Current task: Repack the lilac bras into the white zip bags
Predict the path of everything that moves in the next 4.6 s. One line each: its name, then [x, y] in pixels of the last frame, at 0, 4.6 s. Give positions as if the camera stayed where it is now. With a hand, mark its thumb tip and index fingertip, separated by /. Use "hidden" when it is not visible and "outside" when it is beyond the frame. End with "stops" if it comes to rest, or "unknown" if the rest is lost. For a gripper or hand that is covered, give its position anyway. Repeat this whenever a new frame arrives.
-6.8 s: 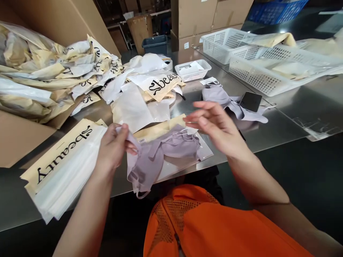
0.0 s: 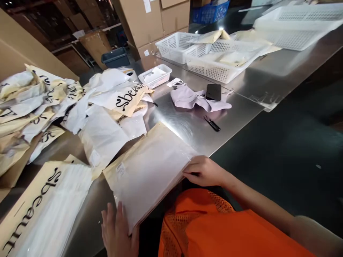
white zip bag with cream header: [150, 173] [144, 167]
left hand: [133, 216]/[118, 200] [123, 231]/[157, 193]
right hand: [185, 169]/[190, 175] [185, 172]/[166, 167]

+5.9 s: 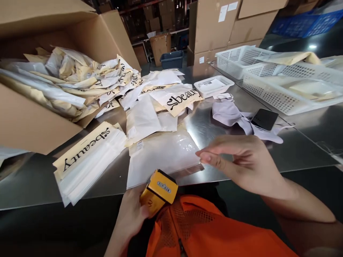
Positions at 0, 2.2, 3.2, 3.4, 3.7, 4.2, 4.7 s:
yellow tape dispenser: [159, 193] hidden [56, 173] stops
piece of clear tape: [186, 164] [155, 128] [167, 151] [169, 151] [169, 159] [171, 168] [166, 170]
right hand: [202, 157]/[200, 160] [152, 143]/[162, 134] [164, 156]/[167, 145] [168, 148]/[168, 145] [176, 148]/[170, 150] [176, 167]/[165, 155] [175, 171]/[162, 163]

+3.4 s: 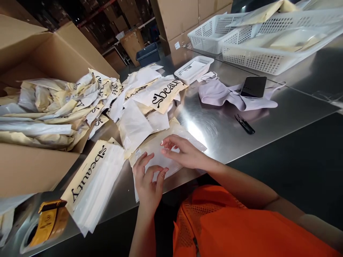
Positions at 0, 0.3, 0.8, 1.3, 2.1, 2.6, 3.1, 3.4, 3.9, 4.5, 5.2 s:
piece of clear tape: [163, 153] [166, 161] [171, 170] [167, 174] [165, 180] [171, 185] [180, 190] [178, 185] [186, 120] [183, 121] [180, 123]
left hand: [163, 168]/[162, 170] [169, 176]/[171, 170] [170, 174]/[170, 169] [166, 171]/[166, 167] [157, 180]/[161, 177] [164, 188]/[167, 181] [174, 189]/[174, 192] [168, 184]/[165, 187] [201, 185]/[189, 168] [199, 183]/[190, 168] [194, 181]/[190, 171]
right hand: [161, 151]/[162, 147] [170, 148]/[165, 152] [175, 168]/[160, 159] [176, 172]/[160, 167] [177, 191]/[174, 152] [188, 194]/[176, 184] [197, 209]/[174, 193] [199, 212]/[173, 186] [188, 147]/[182, 123] [209, 108]/[182, 115] [183, 139]/[177, 123]

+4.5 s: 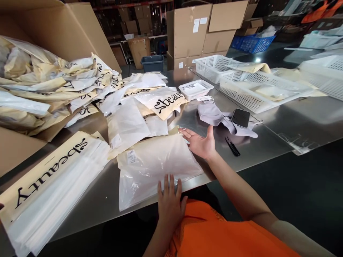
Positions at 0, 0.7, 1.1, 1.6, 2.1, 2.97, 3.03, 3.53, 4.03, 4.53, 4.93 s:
piece of clear tape: [183, 131] [181, 133] [193, 124] [184, 132] [189, 130] [194, 123] [196, 121] [183, 133] [189, 131] [194, 129] [200, 130]
left hand: [186, 195]/[180, 179] [180, 193]/[179, 181] [181, 192]/[179, 182] [180, 192]/[180, 182] [180, 192]/[180, 182] [179, 193]/[180, 183] [179, 193]/[180, 183] [179, 193]/[179, 182] [184, 192]/[180, 183] stops
right hand: [211, 125]/[182, 125] [183, 149]/[178, 132] [194, 148]/[196, 121] [204, 136]/[184, 130] [217, 129]/[189, 125] [205, 137]/[196, 123] [207, 137]/[198, 122] [181, 150]/[180, 133] unknown

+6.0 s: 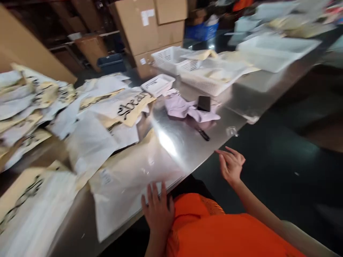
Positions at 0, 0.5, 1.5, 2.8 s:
white zip bag with cream header: [135, 184] [139, 175] [139, 188] [165, 157]
left hand: [168, 197]/[164, 184] [98, 235]/[91, 237] [187, 184]/[191, 194] [150, 156]/[140, 166]
right hand: [220, 156]/[215, 152] [170, 164]/[177, 166] [183, 178]/[174, 165] [188, 158]/[192, 142]

